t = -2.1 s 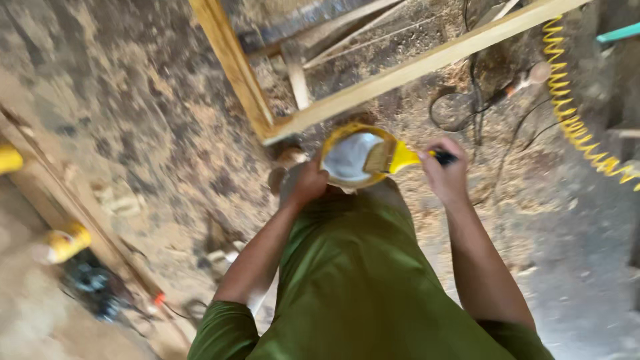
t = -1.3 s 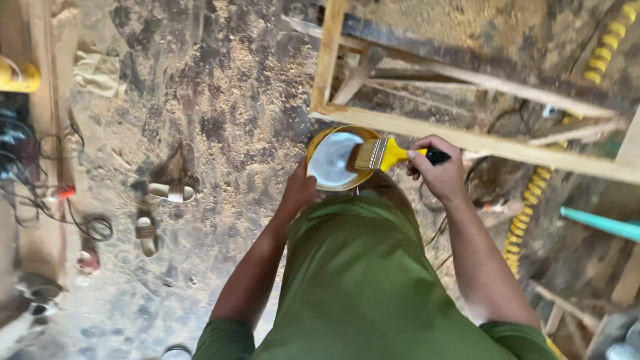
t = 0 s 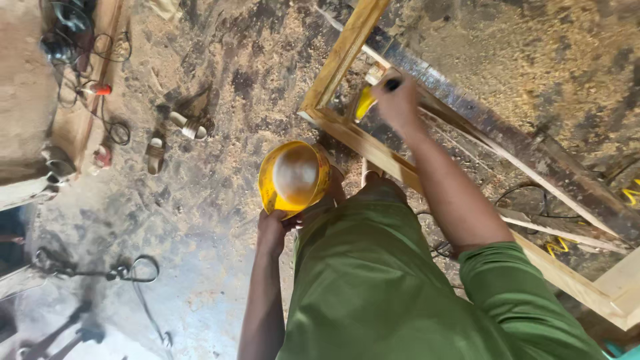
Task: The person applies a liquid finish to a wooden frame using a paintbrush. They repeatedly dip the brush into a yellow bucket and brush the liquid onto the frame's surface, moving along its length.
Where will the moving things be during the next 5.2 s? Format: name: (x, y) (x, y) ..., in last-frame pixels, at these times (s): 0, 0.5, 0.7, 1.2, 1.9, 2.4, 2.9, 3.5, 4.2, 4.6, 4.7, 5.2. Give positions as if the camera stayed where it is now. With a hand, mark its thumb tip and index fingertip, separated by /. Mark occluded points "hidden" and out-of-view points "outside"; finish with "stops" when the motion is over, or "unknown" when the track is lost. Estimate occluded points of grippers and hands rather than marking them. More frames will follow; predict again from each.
yellow paintbrush with black handle tip: (366, 101) (370, 96) (365, 95) (365, 85) (373, 85) (373, 100) (410, 126) (392, 136) (380, 158) (358, 152) (412, 188) (324, 146)
left hand: (283, 211)/(289, 202) (284, 211)/(290, 203) (282, 208)/(289, 201) (288, 204)/(292, 197) (287, 205)/(292, 198) (291, 206)/(297, 198) (287, 204)/(293, 196) (286, 205)/(289, 194) (268, 200)/(268, 180) (268, 195)/(271, 174) (269, 194)/(272, 173) (273, 193)/(277, 172)
right hand: (373, 83)/(376, 85) (382, 92)/(377, 98) (379, 86)/(375, 93) (390, 73)/(386, 79) (387, 77)/(382, 82) (381, 91)/(384, 96) (408, 107)/(415, 111) (387, 128)/(387, 125) (376, 156)/(382, 154) (369, 159)/(373, 154) (420, 187)/(426, 183) (337, 163)/(342, 159)

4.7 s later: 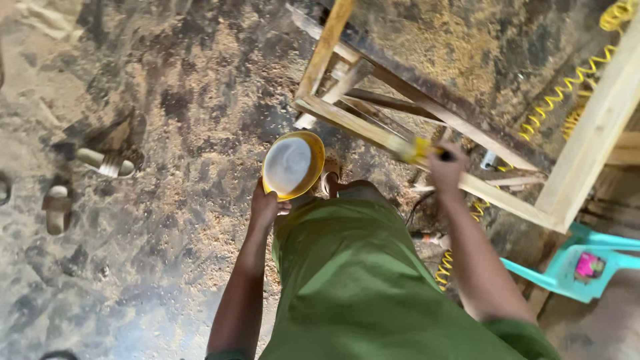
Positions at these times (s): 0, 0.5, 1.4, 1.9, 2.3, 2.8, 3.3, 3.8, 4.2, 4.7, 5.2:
yellow plastic bucket: (294, 165) (301, 169) (297, 165) (296, 165) (306, 164) (305, 163) (312, 167) stops
yellow paintbrush with black handle tip: (421, 150) (341, 124) (344, 128) (319, 154) (345, 144) (376, 80) (413, 117) (388, 97) (394, 102) (399, 101) (368, 78)
left hand: (272, 194)/(267, 174) (275, 193)/(272, 172) (272, 188)/(269, 168) (271, 192)/(258, 170) (283, 193)/(270, 172) (305, 197)/(305, 188) (317, 200)/(317, 193) (316, 200)/(317, 194) (321, 199)/(321, 193) stops
right hand: (429, 147)/(433, 143) (357, 138)/(360, 133) (358, 124)/(355, 127) (323, 154)/(326, 148) (360, 129)/(359, 133) (391, 70)/(389, 75) (406, 108)/(413, 112) (397, 80)/(395, 86) (391, 81)/(396, 91) (403, 84)/(402, 91) (375, 62)/(375, 72)

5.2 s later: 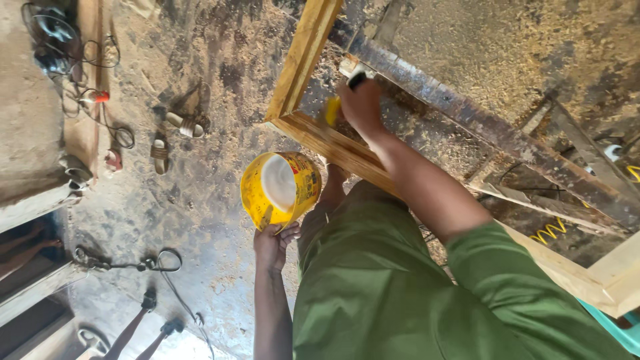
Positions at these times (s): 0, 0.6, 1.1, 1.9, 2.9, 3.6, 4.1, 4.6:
yellow plastic bucket: (280, 191) (278, 191) (281, 185) (279, 183) (277, 189) (298, 196) (302, 199) (305, 204)
yellow paintbrush with black handle tip: (335, 106) (342, 97) (432, 134) (338, 97) (344, 113) (380, 125) (450, 166) (456, 173)
left hand: (278, 224)/(285, 215) (277, 224)/(283, 214) (276, 219)/(283, 210) (276, 217)/(284, 208) (272, 223)/(281, 214) (287, 230)/(296, 224) (290, 233)/(300, 226) (292, 237)/(301, 230)
right hand: (344, 86)/(344, 98) (357, 80)/(359, 84) (426, 114)/(431, 120) (355, 70)/(362, 76) (360, 105)/(361, 108) (401, 106)/(402, 115) (451, 139)/(455, 154) (461, 147)/(462, 153)

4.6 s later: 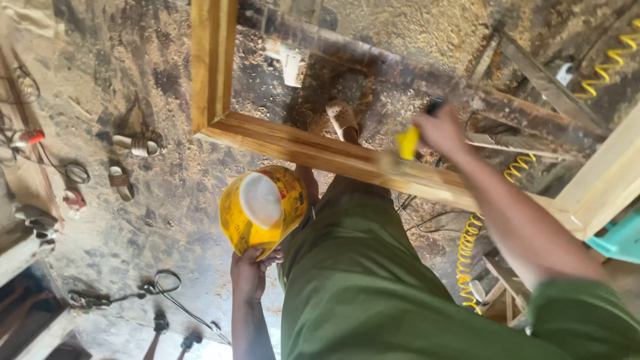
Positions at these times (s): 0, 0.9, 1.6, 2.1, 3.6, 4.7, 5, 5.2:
yellow plastic bucket: (263, 209) (261, 210) (292, 205) (304, 210) (333, 217) (323, 221) stops
yellow paintbrush with black handle tip: (408, 140) (442, 155) (491, 164) (311, 223) (409, 186) (368, 120) (484, 153) (449, 131)
left hand: (258, 248)/(266, 236) (257, 249)/(265, 238) (276, 235)/(282, 221) (278, 240)/(269, 210) (321, 255)/(325, 240) (324, 262)/(328, 249) stops
right hand: (407, 113)/(410, 119) (431, 130)/(442, 138) (505, 144)/(506, 153) (315, 229)/(320, 223) (440, 163)/(435, 169) (380, 103)/(382, 111) (494, 130)/(494, 136) (468, 112)/(468, 116)

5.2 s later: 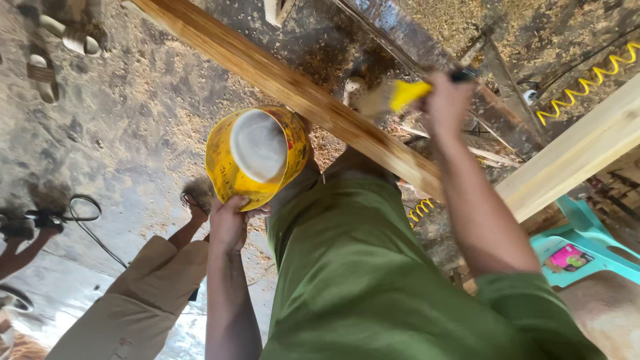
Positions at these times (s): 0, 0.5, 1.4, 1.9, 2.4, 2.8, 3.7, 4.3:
yellow plastic bucket: (257, 156) (273, 150) (302, 46) outside (263, 3) outside (323, 34) (405, 106)
yellow paintbrush with black handle tip: (408, 93) (501, 178) (483, 164) (342, 52) (428, 134) (309, 58) (457, 168) (505, 193)
left hand: (244, 198)/(254, 185) (251, 188)/(264, 178) (258, 75)/(275, 70) (193, 36)/(215, 26) (212, 23)/(235, 25) outside (271, 40)/(283, 38) (364, 116)/(373, 110)
right hand: (431, 76)/(430, 81) (517, 160)/(514, 170) (501, 148)/(496, 157) (364, 37)/(357, 53) (449, 118)/(454, 126) (333, 39)/(331, 49) (476, 159)/(476, 169) (508, 182)/(505, 188)

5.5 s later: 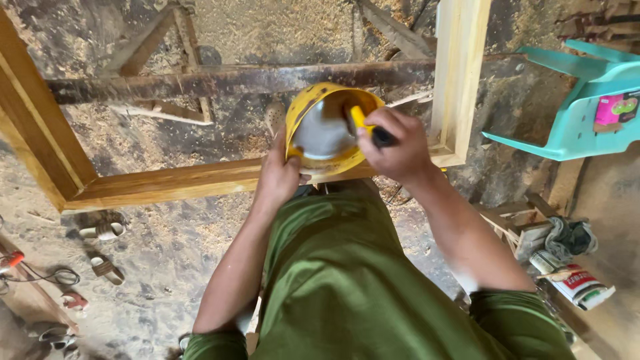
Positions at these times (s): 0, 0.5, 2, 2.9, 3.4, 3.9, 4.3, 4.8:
yellow plastic bucket: (334, 130) (331, 123) (243, 126) (263, 132) (273, 130) (275, 132) (271, 131) (263, 129)
yellow paintbrush with black handle tip: (360, 121) (413, 138) (338, 118) (411, 120) (425, 126) (424, 122) (406, 123) (422, 137)
left hand: (292, 158)/(283, 122) (290, 143)/(280, 110) (203, 160)/(200, 119) (222, 163)/(223, 123) (230, 159)/(231, 120) (232, 160)/(229, 124) (229, 162)/(226, 125) (220, 162)/(221, 122)
right hand: (366, 133)/(372, 129) (440, 142)/(439, 139) (346, 99)/(348, 103) (403, 115)/(412, 115) (420, 117)/(426, 116) (419, 108)/(425, 112) (407, 106)/(413, 102) (426, 116)/(434, 120)

